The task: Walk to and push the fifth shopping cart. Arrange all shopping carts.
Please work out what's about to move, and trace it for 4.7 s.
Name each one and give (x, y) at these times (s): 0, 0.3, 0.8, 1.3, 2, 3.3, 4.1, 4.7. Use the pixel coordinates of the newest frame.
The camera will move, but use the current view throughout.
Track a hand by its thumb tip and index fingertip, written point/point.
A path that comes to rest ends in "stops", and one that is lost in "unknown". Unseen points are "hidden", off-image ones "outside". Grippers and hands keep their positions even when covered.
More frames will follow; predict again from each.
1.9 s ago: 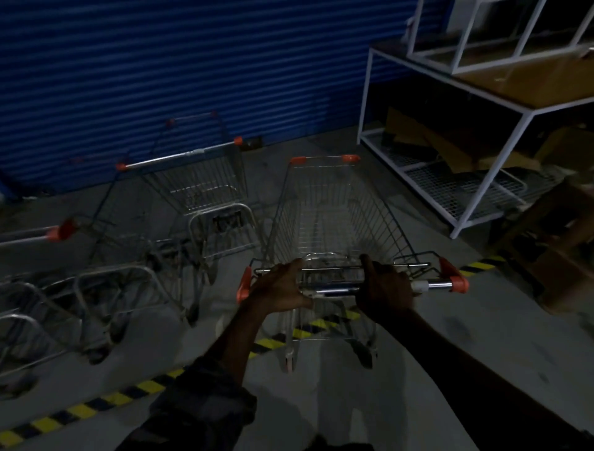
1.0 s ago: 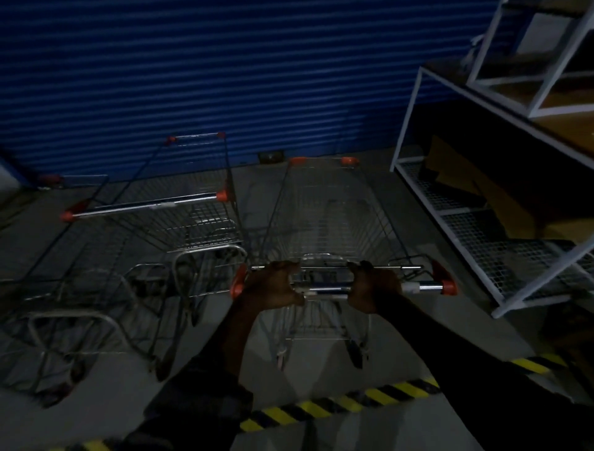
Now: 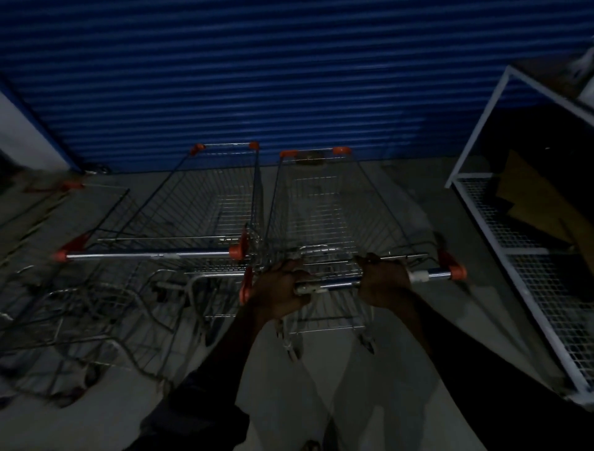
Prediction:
left hand: (308, 299)/(308, 283) (293, 303)/(285, 293) (279, 322)/(271, 279) (278, 349)/(260, 313) outside unknown
right hand: (359, 286)/(355, 255) (348, 292)/(348, 260) (339, 308)/(333, 272) (339, 354)/(337, 294) outside unknown

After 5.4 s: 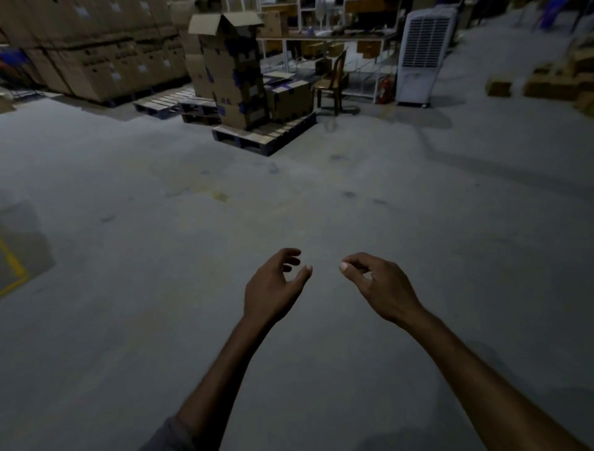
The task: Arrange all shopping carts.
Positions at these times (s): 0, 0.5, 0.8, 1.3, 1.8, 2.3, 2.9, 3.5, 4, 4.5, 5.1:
left hand: (315, 261)/(304, 249) (376, 216)/(372, 208) (426, 209)/(426, 200) (498, 220)/(499, 211) outside outside outside outside outside outside outside
right hand: (347, 261)/(347, 264) (400, 224)/(401, 230) (452, 222)/(452, 232) (525, 237)/(524, 245) outside outside outside outside outside outside outside

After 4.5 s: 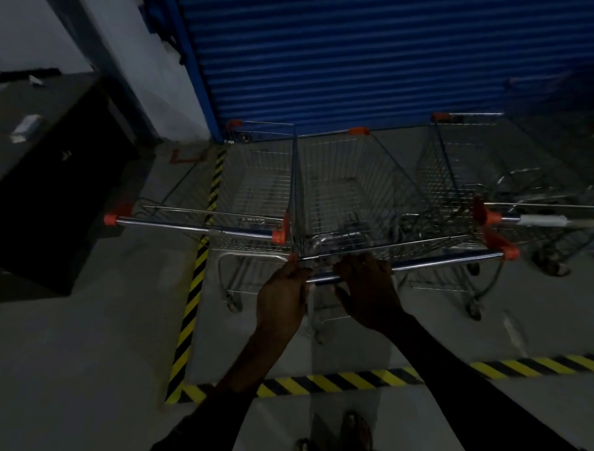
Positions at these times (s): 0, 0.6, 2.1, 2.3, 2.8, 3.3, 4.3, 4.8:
wire shopping cart with orange corners: (357, 209) (353, 200) (347, 197) (348, 195) (344, 197) (341, 200) (336, 205) (345, 205)
wire shopping cart with orange corners: (237, 193) (237, 195) (214, 214) (211, 214) (213, 213) (212, 215) (204, 216) (215, 220)
left hand: (305, 288)/(309, 272) (264, 243)/(241, 219) (227, 279)/(226, 256) (269, 277)/(269, 254) (275, 272)/(275, 256) (272, 278)/(273, 262) (276, 286)/(278, 254) (299, 279)/(297, 261)
right hand: (337, 290)/(340, 271) (296, 266)/(296, 230) (272, 269)/(288, 240) (280, 275)/(302, 254) (283, 275)/(303, 262) (284, 281)/(299, 266) (289, 288)/(302, 261) (354, 273)/(348, 259)

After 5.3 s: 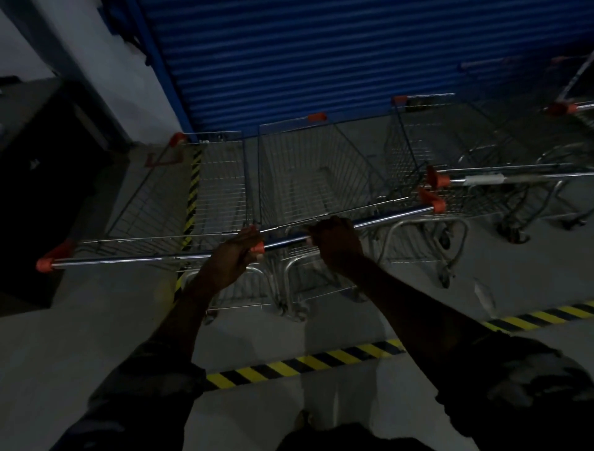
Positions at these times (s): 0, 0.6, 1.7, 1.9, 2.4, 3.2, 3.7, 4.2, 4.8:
wire shopping cart with orange corners: (316, 184) (316, 183) (320, 176) (318, 177) (317, 178) (315, 181) (292, 187) stops
left hand: (261, 255)/(262, 238) (256, 261)/(256, 232) (259, 245)/(271, 226) (256, 230)/(266, 219) (258, 240)/(270, 222) (358, 228)/(356, 194) (486, 213)/(480, 187) (484, 194)/(479, 173) (490, 192)/(481, 181)
right hand: (314, 240)/(309, 237) (312, 239)/(309, 232) (315, 225)/(313, 221) (316, 226)/(312, 222) unknown

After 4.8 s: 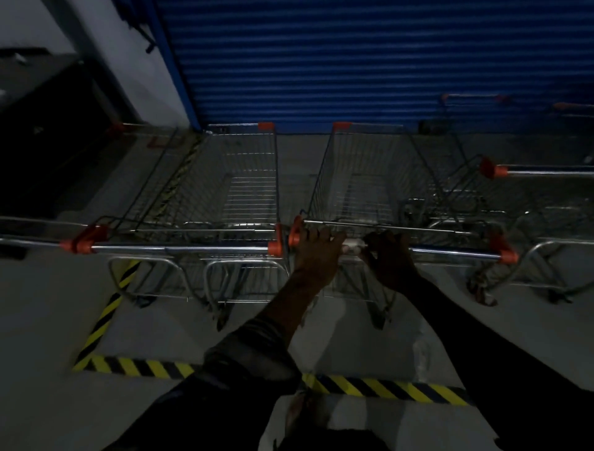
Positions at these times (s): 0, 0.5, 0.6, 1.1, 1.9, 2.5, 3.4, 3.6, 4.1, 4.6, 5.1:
wire shopping cart with white-taped handle: (381, 200) (366, 189) (365, 190) (371, 196) (363, 195) (361, 186) (363, 189) (356, 193) stops
left hand: (339, 253)/(338, 237) (359, 244)/(352, 237) (359, 244)/(352, 235) (334, 255)/(324, 245) (307, 262)/(286, 223) (297, 247)/(289, 218) (313, 248)/(302, 220) (347, 248)/(345, 222) (442, 255)/(445, 226) (512, 214)/(515, 186) (537, 196)/(536, 167)
right hand: (362, 248)/(369, 246) (372, 242)/(379, 237) (370, 243)/(377, 236) (370, 251)/(375, 245) (363, 245)/(370, 243) (356, 236)/(365, 234) (356, 243)/(364, 233) (377, 258)/(385, 228) (466, 259)/(461, 237) (525, 210)/(525, 202) (564, 201)/(574, 173)

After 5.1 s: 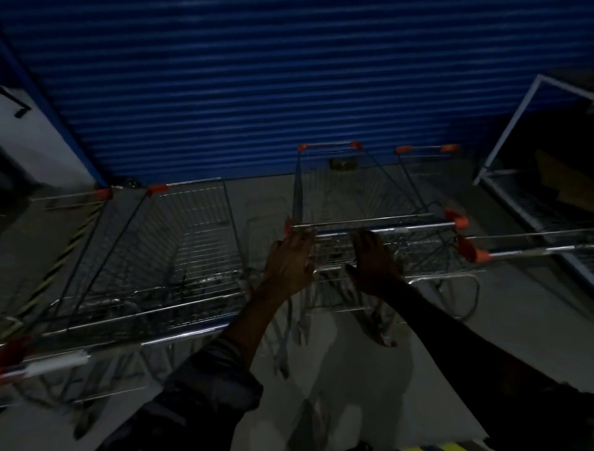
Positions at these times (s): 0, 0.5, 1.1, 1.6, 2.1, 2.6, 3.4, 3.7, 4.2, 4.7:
wire shopping cart with orange corners: (353, 203) (353, 207) (333, 219) (334, 221) (345, 231) (338, 238) (332, 239) (331, 240) (336, 240) (362, 242)
left hand: (312, 268)/(312, 235) (326, 265)/(315, 246) (303, 283)/(307, 276) (274, 284)/(282, 263) (293, 304)/(305, 290) (291, 333)/(286, 291) (271, 332)/(268, 293) (274, 330)/(270, 298) (302, 328)/(288, 300) (427, 302)/(425, 270)
right hand: (346, 268)/(355, 236) (362, 245)/(363, 233) (359, 265)/(356, 256) (332, 271)/(333, 262) (354, 291)/(354, 275) (349, 302)/(351, 286) (346, 305)/(346, 286) (344, 305)/(345, 287) (352, 311)/(350, 287) (463, 280)/(457, 258)

